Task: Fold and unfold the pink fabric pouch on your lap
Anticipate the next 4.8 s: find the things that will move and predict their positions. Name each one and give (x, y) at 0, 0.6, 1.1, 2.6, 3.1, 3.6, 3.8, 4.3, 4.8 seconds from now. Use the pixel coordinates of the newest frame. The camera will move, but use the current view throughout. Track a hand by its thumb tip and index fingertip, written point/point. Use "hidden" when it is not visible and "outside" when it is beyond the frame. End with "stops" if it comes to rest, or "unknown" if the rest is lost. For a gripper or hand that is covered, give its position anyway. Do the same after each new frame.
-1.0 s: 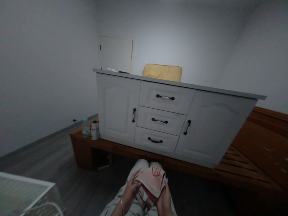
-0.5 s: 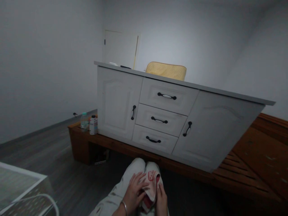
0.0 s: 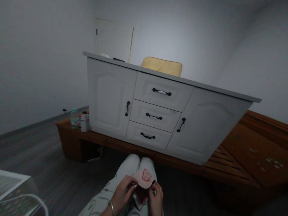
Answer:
pink printed fabric pouch: (144, 185) (141, 185) (142, 186) (143, 184) (144, 187) (142, 188) (141, 190) (140, 187) (143, 157)
left hand: (136, 185)/(137, 184) (135, 200)/(141, 200) (135, 210)/(141, 210) (136, 199)/(138, 199) (130, 187)/(134, 181) (131, 190)/(130, 189) (126, 191)/(129, 190) (125, 181)/(126, 169) (138, 132)/(136, 124)
right hand: (150, 187)/(151, 188) (151, 185)/(151, 185) (157, 185)/(156, 187) (158, 186)/(157, 187) (158, 186)/(157, 192) (157, 183)/(158, 184) (155, 184)/(156, 177) (157, 175)/(156, 178) (163, 139)/(162, 137)

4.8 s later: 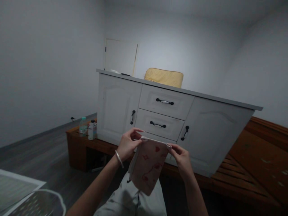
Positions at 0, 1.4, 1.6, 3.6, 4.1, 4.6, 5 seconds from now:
pink printed fabric pouch: (149, 164) (153, 199) outside outside outside outside outside
left hand: (144, 140)/(143, 133) outside/(149, 210) (146, 215)/(146, 207) outside (139, 215)/outside (142, 211)/(144, 209) (138, 201)/(139, 202)
right hand: (167, 147)/(166, 145) outside (166, 210)/(164, 211) unknown

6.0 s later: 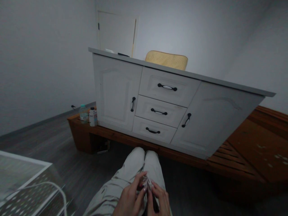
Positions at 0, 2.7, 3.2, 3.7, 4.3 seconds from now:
pink printed fabric pouch: (147, 195) (139, 209) (125, 205) (142, 198) (154, 194)
left hand: (144, 188)/(146, 175) (122, 212)/(133, 203) (109, 196)/(117, 191) (128, 184)/(135, 179) (147, 187)/(146, 187)
right hand: (151, 192)/(150, 188) (157, 215)/(160, 199) outside/(141, 212) (159, 193)/(162, 196) (168, 186)/(166, 183)

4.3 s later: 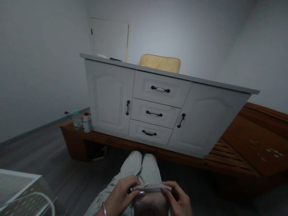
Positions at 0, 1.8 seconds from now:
pink printed fabric pouch: (151, 199) (150, 192)
right hand: (164, 189)/(163, 186) (160, 195)/(157, 186)

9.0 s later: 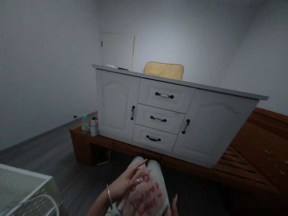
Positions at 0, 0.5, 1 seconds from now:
pink printed fabric pouch: (146, 193) (145, 201) (142, 201)
left hand: (144, 180)/(145, 160) (144, 200)/(154, 200) (140, 197)/(146, 188)

